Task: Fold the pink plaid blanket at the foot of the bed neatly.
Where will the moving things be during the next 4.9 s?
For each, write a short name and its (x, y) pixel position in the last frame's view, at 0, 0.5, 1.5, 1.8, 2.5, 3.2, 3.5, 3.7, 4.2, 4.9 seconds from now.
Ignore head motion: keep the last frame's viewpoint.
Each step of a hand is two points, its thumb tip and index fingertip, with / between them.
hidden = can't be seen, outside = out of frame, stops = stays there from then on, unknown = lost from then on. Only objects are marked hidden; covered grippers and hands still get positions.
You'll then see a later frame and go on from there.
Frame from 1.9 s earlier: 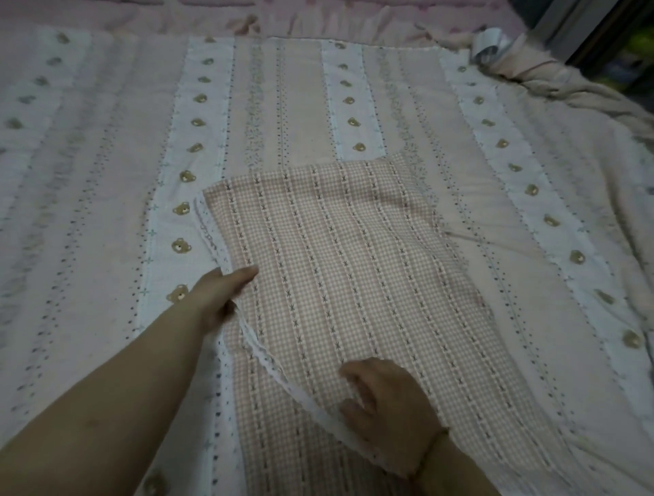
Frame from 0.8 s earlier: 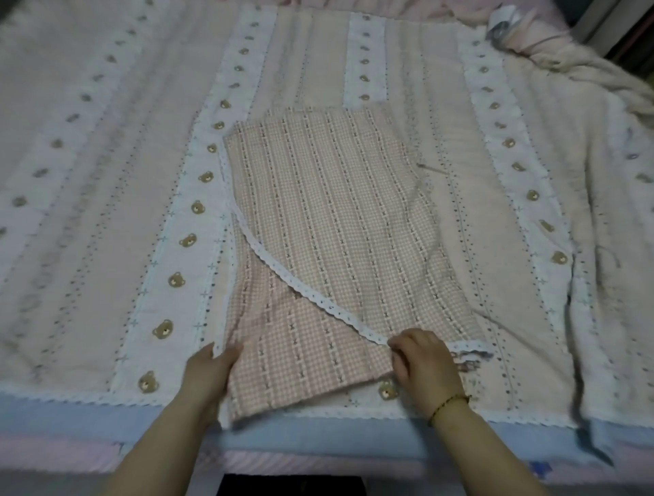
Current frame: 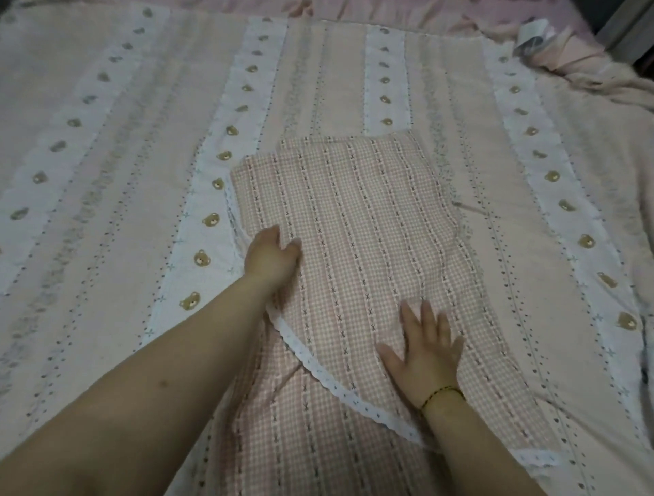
pink plaid blanket: (358, 317) (355, 276) (355, 270) (358, 269) outside (361, 165) (332, 258) (329, 259) (296, 286) (324, 265)
left hand: (297, 234)/(274, 224) (278, 151)/(263, 168) (304, 148)/(278, 159) (315, 161)/(293, 164) outside (271, 233)/(253, 215) (248, 394)/(230, 367) (295, 405)/(214, 348) (201, 382)/(193, 370) (268, 398)/(267, 386)
right hand: (379, 335)/(408, 294) (353, 311)/(378, 329) (363, 282)/(379, 286) (411, 186)/(445, 179) outside (473, 235)/(458, 211) (411, 401)/(413, 343) (398, 474)/(388, 368) (379, 454)/(354, 400) (315, 304)/(320, 276)

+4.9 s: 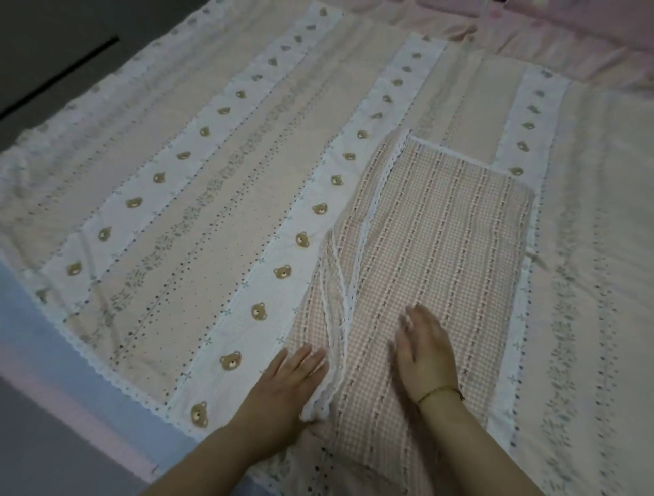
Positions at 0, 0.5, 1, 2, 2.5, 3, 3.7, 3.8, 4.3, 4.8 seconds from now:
pink plaid blanket: (414, 291) (418, 269) (419, 276) (415, 300) (417, 307) (352, 459) (405, 301) (406, 289) (407, 280) (400, 284)
left hand: (327, 387)/(323, 375) (335, 230)/(327, 214) (391, 208)/(399, 189) (282, 442)/(335, 388) (272, 406)/(311, 393) outside (375, 203)/(392, 188) (388, 189)/(401, 175) (406, 199)/(391, 175) (397, 229)/(385, 195)
right hand: (394, 323)/(404, 299) (334, 282)/(342, 277) (338, 280)/(347, 268) outside/(414, 446) outside/(430, 467) outside (538, 271)/(544, 254) (542, 256)/(547, 244) (508, 254)/(534, 234) (403, 246)/(427, 234)

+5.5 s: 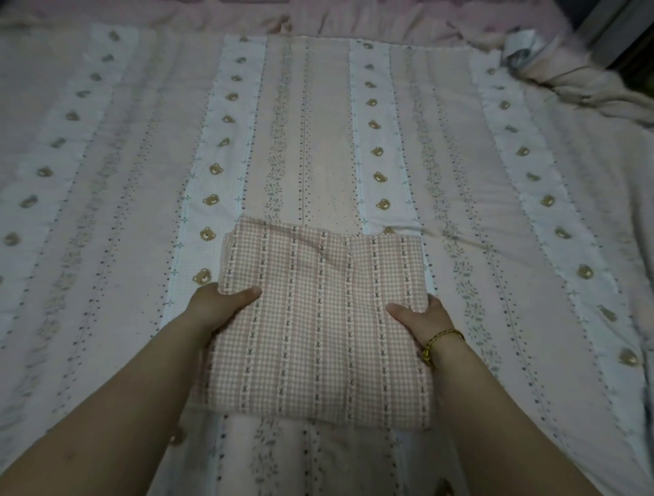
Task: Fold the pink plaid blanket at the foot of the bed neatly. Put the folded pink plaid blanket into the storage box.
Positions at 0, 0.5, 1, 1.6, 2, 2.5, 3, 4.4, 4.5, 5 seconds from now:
pink plaid blanket: (319, 325) (397, 401) hidden hidden hidden outside outside outside outside hidden
left hand: (261, 287)/(239, 285) (401, 355)/(347, 320) unknown
right hand: (382, 303)/(413, 292) (421, 359)/(475, 291) unknown

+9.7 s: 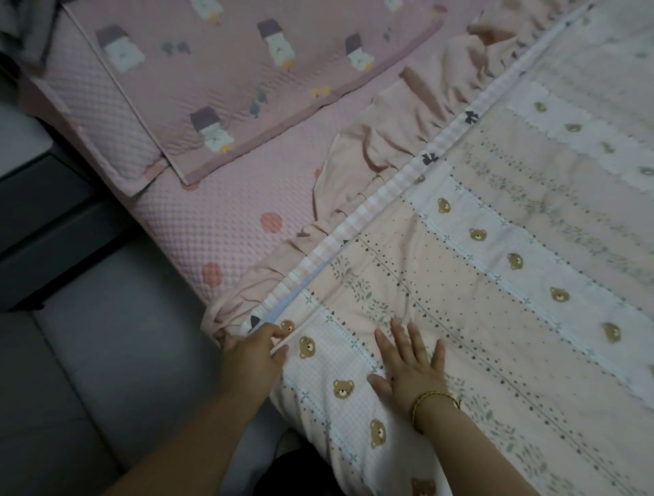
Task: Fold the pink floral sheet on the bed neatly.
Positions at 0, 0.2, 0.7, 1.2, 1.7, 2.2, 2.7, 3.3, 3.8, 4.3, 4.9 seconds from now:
pink floral striped sheet with bears: (552, 297) (569, 314) outside outside outside outside outside outside outside outside outside
left hand: (284, 335)/(281, 326) (285, 356)/(279, 363) outside outside outside outside outside outside outside outside outside
right hand: (361, 368)/(377, 323) (369, 363)/(375, 330) (467, 445)/(475, 446) outside outside outside outside outside outside outside outside

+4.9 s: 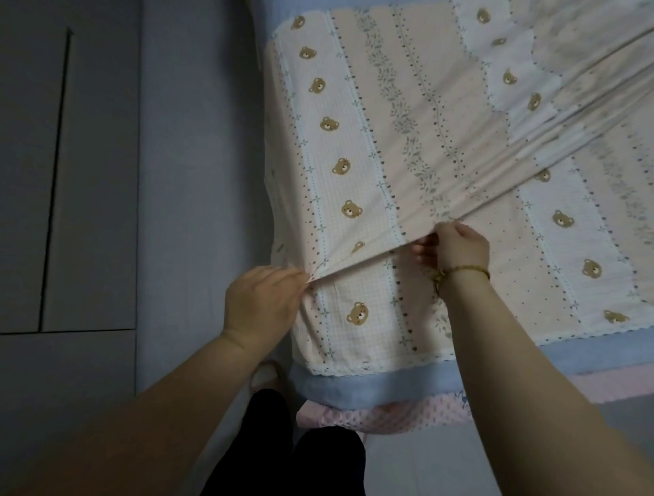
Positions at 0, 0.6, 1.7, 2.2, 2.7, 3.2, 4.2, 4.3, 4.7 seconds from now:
pink floral striped sheet with bears: (521, 174) (524, 186) outside outside outside outside outside outside outside
left hand: (306, 271)/(300, 279) (311, 359)/(310, 366) (468, 326)/(460, 294) (533, 339)/(530, 306) (652, 284)/(644, 265) outside outside outside outside
right hand: (437, 233)/(429, 233) (443, 338)/(436, 353) outside (648, 284)/outside outside outside outside outside outside

